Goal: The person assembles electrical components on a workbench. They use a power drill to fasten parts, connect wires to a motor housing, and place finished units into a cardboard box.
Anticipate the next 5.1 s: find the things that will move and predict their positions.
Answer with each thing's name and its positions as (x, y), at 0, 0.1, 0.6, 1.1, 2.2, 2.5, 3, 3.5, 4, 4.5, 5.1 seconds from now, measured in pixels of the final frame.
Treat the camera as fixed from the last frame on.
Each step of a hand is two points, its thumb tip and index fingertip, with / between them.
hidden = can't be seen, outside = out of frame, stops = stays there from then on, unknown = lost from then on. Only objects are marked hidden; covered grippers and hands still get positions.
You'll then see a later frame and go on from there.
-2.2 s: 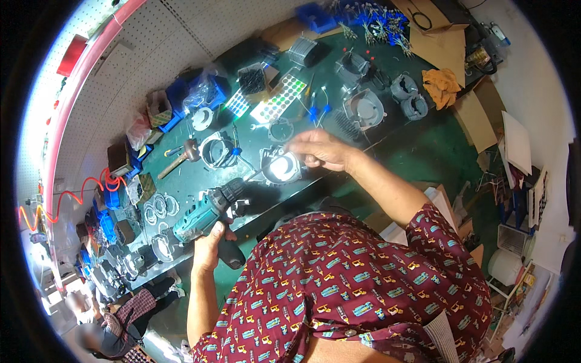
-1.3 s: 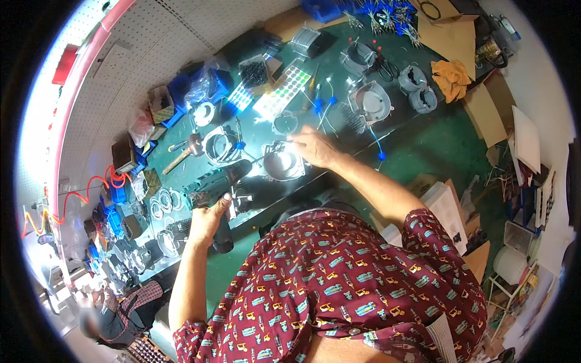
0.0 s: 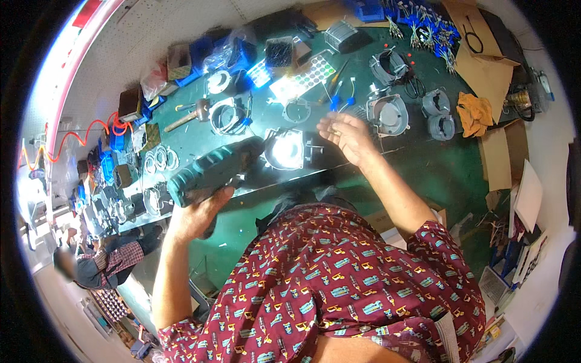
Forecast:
teal cordless drill: (209, 174) (209, 186) (222, 186) (231, 188) (228, 215) (229, 210) (241, 207) (245, 198) (233, 199) (225, 210) (228, 217)
finned metal housing with white center: (287, 149) (287, 149) (287, 149) (287, 149) (280, 160) (279, 158) (280, 157) (279, 154) (292, 154) stops
left hand: (229, 192)/(222, 174) (230, 200)/(225, 189) (243, 200)/(241, 190) (252, 202)/(250, 194) (243, 228)/(238, 210) (241, 225)/(235, 207) (247, 221)/(237, 211) (249, 213)/(239, 206) (246, 216)/(239, 203) (248, 215)/(243, 208) (246, 227)/(241, 216)
right hand: (334, 122)/(328, 115) (331, 125)/(325, 120) (330, 126)/(322, 126) (330, 130)/(326, 129) (308, 168)/(285, 144) (306, 169)/(281, 145) (304, 173)/(284, 150) (302, 173)/(282, 149) (305, 126)/(300, 126) (303, 130)/(297, 131) (302, 139)/(296, 140)

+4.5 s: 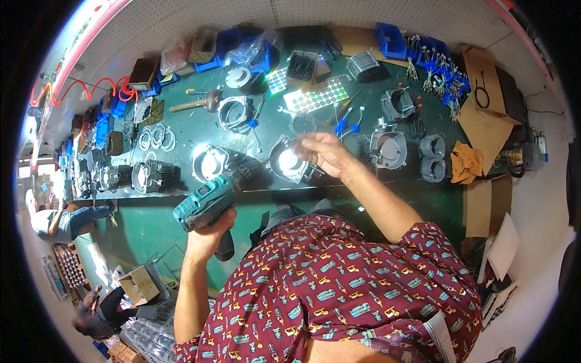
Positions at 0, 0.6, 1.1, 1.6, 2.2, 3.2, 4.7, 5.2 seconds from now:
teal cordless drill: (211, 201) (211, 211) (201, 214) (222, 205) (226, 163) (214, 186) (217, 207) (242, 210)
left hand: (233, 212)/(229, 204) (228, 225)/(224, 213) (220, 226)/(215, 214) (236, 216)/(233, 201) (234, 182)/(231, 167) (235, 200)/(235, 184) (233, 222)/(229, 209) (250, 223)/(246, 204)
right hand: (305, 140)/(298, 139) (303, 148)/(296, 148) (291, 145)/(287, 139) (299, 150)/(294, 137) (299, 148)/(292, 137) (317, 139)/(315, 134) (310, 145)/(308, 142) (299, 151)/(295, 140)

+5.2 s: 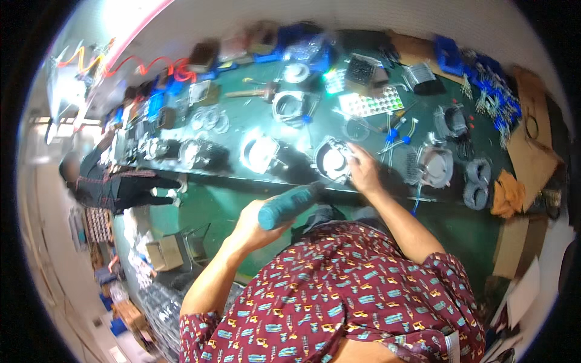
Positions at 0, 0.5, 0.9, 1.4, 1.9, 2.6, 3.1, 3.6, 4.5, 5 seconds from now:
teal cordless drill: (285, 207) (338, 189) (307, 180) (244, 101) (249, 104) (237, 114) stops
pneumatic screwdriver with orange coiled hose: hidden (183, 115) (183, 115) (183, 115) (183, 115) (190, 108) (196, 107) (179, 97) (231, 117) (268, 117)
finned metal housing with white center: (334, 161) (337, 156) (341, 160) (341, 162) (340, 154) (340, 154) (340, 154) (340, 154) (340, 154) (328, 148)
left hand: (290, 220)/(290, 201) (319, 198)/(312, 192) (304, 197)/(290, 184) (250, 118)/(242, 109) (253, 106)/(252, 101) (190, 118)/(189, 115) (197, 113)/(191, 107) (182, 99)/(178, 96) (216, 97)/(232, 87) (285, 110)/(279, 101)
right hand: (351, 156)/(349, 144) (356, 155)/(352, 142) (355, 154)/(350, 141) (366, 159)/(368, 145) (379, 171)/(389, 158) (313, 165)/(318, 153) (274, 189)/(279, 179) (284, 181)/(288, 171) (357, 183)/(360, 173) (338, 160)/(357, 136)

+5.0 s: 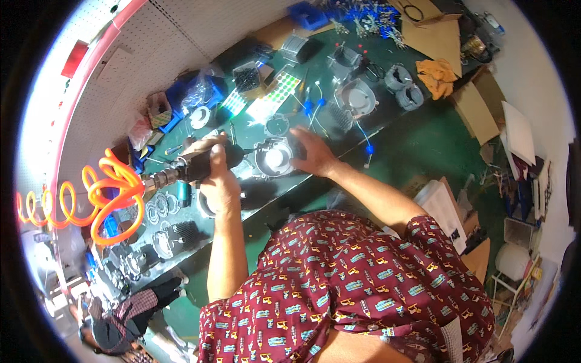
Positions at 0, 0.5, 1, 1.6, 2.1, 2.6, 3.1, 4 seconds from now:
pneumatic screwdriver with orange coiled hose: (207, 163) (218, 162) (220, 158) (224, 152) (239, 130) (213, 186) (218, 206) (235, 199)
left hand: (217, 148)/(207, 143) (225, 145)/(223, 143) (236, 137)/(228, 133) (237, 135)/(234, 133) (260, 119)/(259, 117) (234, 164)/(223, 160) (237, 183)/(229, 181) (255, 181)/(244, 178)
right hand: (292, 162)/(294, 131) (288, 167)/(286, 141) (292, 167)/(289, 140) (292, 166)/(289, 140) (292, 166)/(286, 140) (293, 163)/(289, 138) (290, 164)/(288, 138) (289, 168)/(285, 142)

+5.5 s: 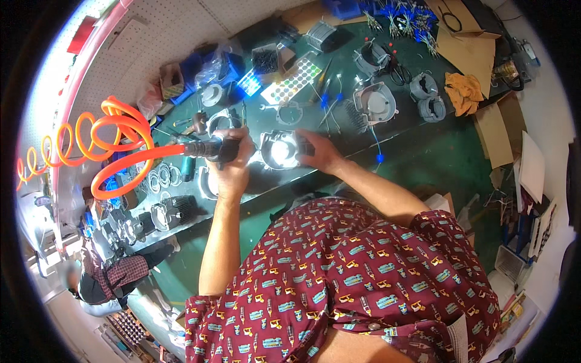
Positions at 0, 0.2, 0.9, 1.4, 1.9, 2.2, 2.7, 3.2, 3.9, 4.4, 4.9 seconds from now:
pneumatic screwdriver with orange coiled hose: (221, 150) (220, 149) (232, 169) (272, 148) (218, 158) (251, 119) (275, 100) (275, 105) (291, 95) (298, 85) (336, 75)
left hand: (247, 141)/(239, 130) (245, 140)/(234, 133) (256, 154)/(246, 148) (297, 148)/(291, 141) (249, 140)/(237, 129) (275, 100)/(263, 87) (304, 90)/(298, 78) (303, 99)/(296, 84) (323, 100)/(320, 89) (328, 82)/(323, 69) (367, 90)/(368, 76)

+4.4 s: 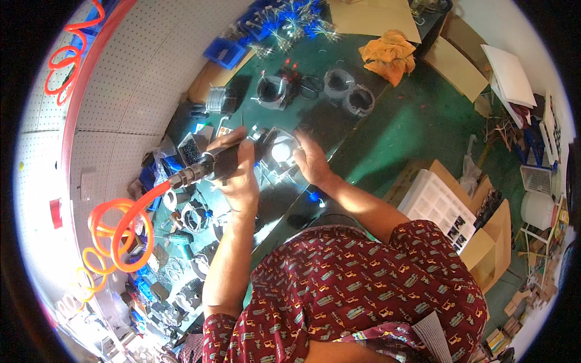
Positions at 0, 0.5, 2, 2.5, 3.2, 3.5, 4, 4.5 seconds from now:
pneumatic screwdriver with orange coiled hose: (223, 162) (248, 135) (221, 121) (220, 110) (153, 276) (167, 266) (173, 237) (170, 238)
left hand: (245, 144)/(235, 137) (280, 131)/(275, 117) (248, 115)/(245, 106) (246, 106)/(243, 96) (165, 257)/(158, 255) (173, 252)/(168, 250) (186, 229)/(179, 222) (182, 231)/(180, 230)
right hand: (297, 151)/(296, 132) (296, 152)/(296, 133) (295, 149)/(295, 131) (296, 147)/(297, 129) (239, 230)/(234, 214) (238, 241)/(230, 213) (240, 232)/(232, 204) (236, 235)/(228, 210)

